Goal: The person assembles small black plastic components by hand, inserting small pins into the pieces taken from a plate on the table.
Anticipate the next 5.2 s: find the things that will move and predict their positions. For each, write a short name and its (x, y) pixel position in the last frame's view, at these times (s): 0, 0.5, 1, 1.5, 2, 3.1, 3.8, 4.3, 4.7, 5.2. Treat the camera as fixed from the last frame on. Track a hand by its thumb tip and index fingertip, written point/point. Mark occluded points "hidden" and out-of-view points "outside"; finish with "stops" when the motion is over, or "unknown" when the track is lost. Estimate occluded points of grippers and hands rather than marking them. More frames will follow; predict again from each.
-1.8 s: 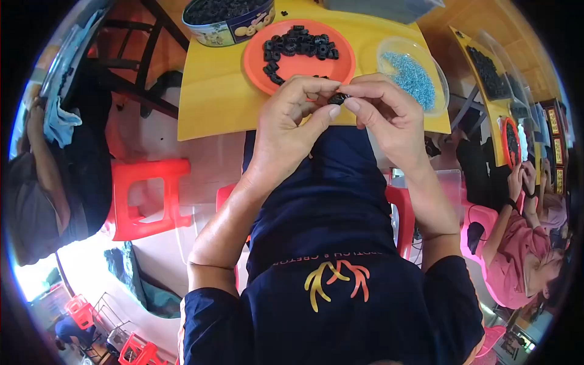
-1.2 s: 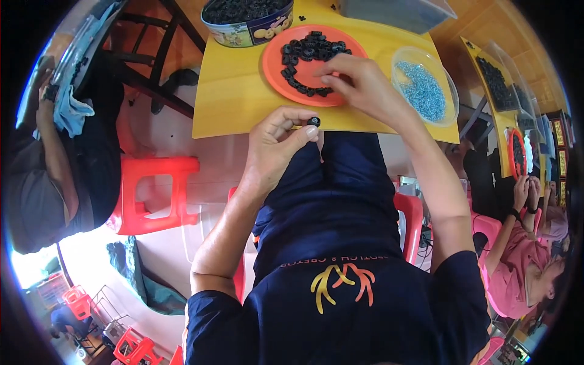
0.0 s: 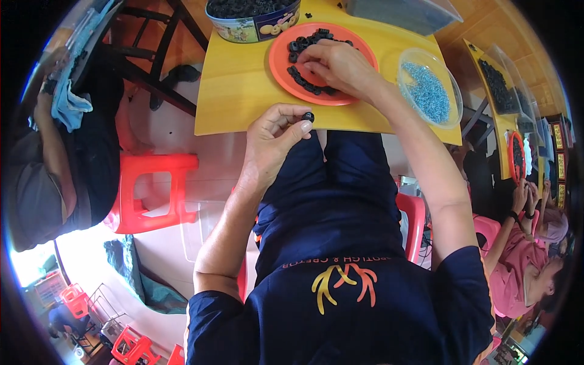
black plastic ring: (308, 117) (306, 116) (304, 116) (301, 116) (299, 114) (319, 75) (347, 78) (353, 83) (362, 89) (368, 94)
small black plastic connector: hidden hidden hidden hidden hidden (347, 55) (363, 80) (367, 86) (374, 90) (389, 97)
right hand: (312, 64)/(305, 58) (302, 68)/(302, 62) (315, 61)/(309, 55) (295, 69)/(293, 63) (308, 57)/(309, 53) (352, 58)/(339, 49) (373, 85)/(363, 72) (374, 94)/(369, 77) (383, 96)/(374, 79) (405, 100)/(388, 85)

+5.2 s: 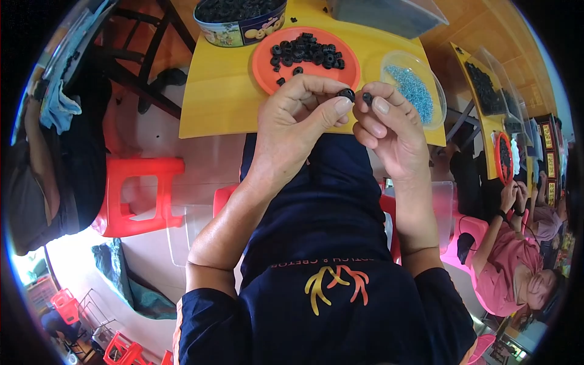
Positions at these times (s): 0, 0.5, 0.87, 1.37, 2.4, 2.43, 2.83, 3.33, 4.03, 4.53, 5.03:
black plastic ring: (346, 95) (347, 98) (345, 96) (344, 101) (339, 112) (340, 111) (345, 108) (339, 112) (348, 106) hidden hidden
small black plastic connector: (367, 98) (359, 98) (355, 97) (351, 101) (353, 106) (353, 106) (354, 108) (356, 107) (358, 106) hidden hidden
left hand: (342, 102)/(340, 90) (345, 105)/(343, 93) (344, 103)/(341, 92) (339, 105)/(340, 96) (342, 119)/(341, 113) (341, 115)/(340, 110) (342, 111)/(345, 101) (337, 115)/(338, 109) (345, 110)/(349, 101) (294, 45)/(297, 36) (287, 58)/(284, 54)
right hand: (383, 100)/(366, 86) (366, 106)/(364, 90) (364, 106)/(364, 91) (360, 107)/(361, 96) (349, 115)/(346, 106) (350, 112)/(347, 103) (356, 118)/(364, 113) (350, 118)/(357, 120) (373, 98)/(364, 110) (368, 108)/(373, 105) (369, 117)/(373, 113)

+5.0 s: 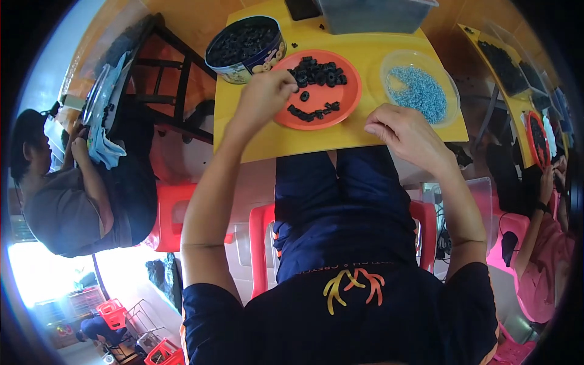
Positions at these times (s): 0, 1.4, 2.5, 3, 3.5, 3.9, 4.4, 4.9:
black plastic ring: (305, 96) (300, 118) (302, 118) (306, 118) (310, 120) (322, 123) (347, 126) (329, 125)
left hand: (292, 86)/(289, 82) (300, 124)/(299, 111) (300, 124)/(300, 112) (305, 124)/(304, 112) (311, 126)/(310, 114) (324, 128)/(324, 118) (344, 134)/(343, 118) (326, 128)/(329, 117)
right hand: (371, 128)/(377, 123) (372, 72)/(373, 67) (394, 79)/(392, 76) (399, 78)/(400, 75) (394, 81)/(394, 77) (397, 80)/(399, 76) (367, 124)/(362, 120) (360, 123)/(356, 117)

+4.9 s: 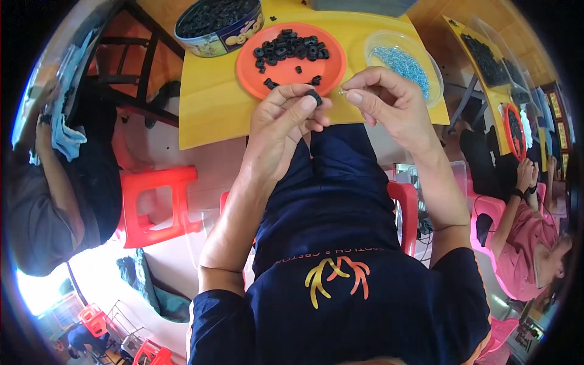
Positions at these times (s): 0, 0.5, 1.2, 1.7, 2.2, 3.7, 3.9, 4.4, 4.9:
black plastic ring: (313, 98) (316, 101) (318, 109) (309, 103) (280, 85) (291, 89) (294, 91) (303, 94) (313, 113)
small black plastic connector: (298, 69) (298, 69) (298, 69) (298, 69) hidden (302, 85) (304, 86) (315, 93) hidden
small metal pin: (342, 91) (323, 102) hidden hidden hidden hidden hidden hidden hidden
left hand: (312, 101)/(314, 89) (308, 101)/(311, 90) (313, 110)/(313, 100) (300, 106)/(299, 97) (273, 89)/(274, 80) (292, 95)/(290, 85) (295, 98)/(293, 86) (303, 100)/(302, 90) (312, 116)/(310, 107)
right hand: (351, 97)/(346, 90) (332, 107)/(329, 97) (330, 106)/(331, 104) (313, 88)/(312, 84) (302, 68)/(301, 64) (311, 94)/(310, 84) (313, 96)/(312, 86) (321, 102)/(322, 89) (329, 117)/(335, 113)

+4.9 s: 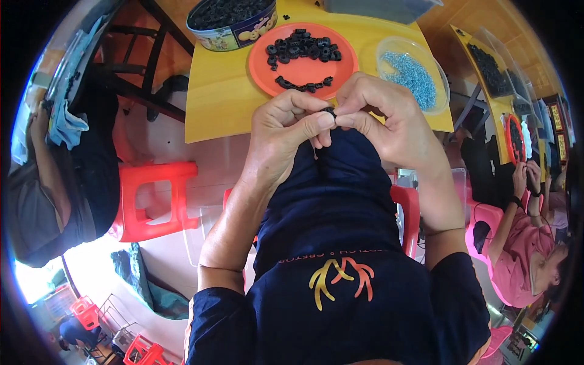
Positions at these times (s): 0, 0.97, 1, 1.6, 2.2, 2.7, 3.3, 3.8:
black plastic ring: (328, 112) (338, 125) (338, 125) (337, 109) (332, 104) (336, 114) (338, 108) (339, 117)
left hand: (327, 115)/(325, 107) (337, 129)/(335, 121) (337, 129)/(335, 121) (328, 110)/(332, 101) (329, 110)/(327, 97) (335, 119)/(333, 110) (333, 115)/(330, 104) (337, 122)/(336, 114)
right hand: (344, 117)/(351, 114) (352, 135)/(360, 131) (351, 136)/(360, 131) (355, 121)/(355, 105) (349, 113)/(356, 104) (352, 125)/(359, 117) (352, 116)/(354, 103) (352, 126)/(356, 117)

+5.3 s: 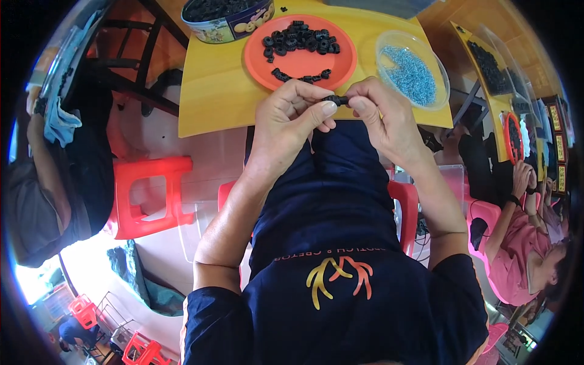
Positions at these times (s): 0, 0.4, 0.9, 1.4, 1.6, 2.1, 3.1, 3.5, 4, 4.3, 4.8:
black plastic ring: (332, 100) (339, 113) (324, 106) hidden hidden hidden hidden hidden hidden hidden hidden
black plastic ring: hidden hidden hidden hidden hidden hidden hidden (309, 56) (315, 72) (282, 65) (279, 68)
left hand: (330, 103)/(328, 95) (339, 117)/(334, 110) (326, 109)/(322, 104) (264, 45)/(257, 40) (222, 7)/(215, 3) (234, 34)/(230, 21) (275, 66)/(276, 58) (303, 70)/(302, 59) (309, 81)/(307, 67) (282, 73)/(281, 64) (278, 74)/(277, 67)
right hand: (353, 98)/(354, 95) (345, 112)/(349, 113) (329, 95)/(331, 113) (332, 68)/(333, 64) (330, 69)/(327, 64) (277, 55)/(269, 51) (302, 62)/(298, 54) (316, 61)/(310, 49) (324, 79)/(321, 65) (346, 59)/(340, 52) (336, 67)/(334, 61)

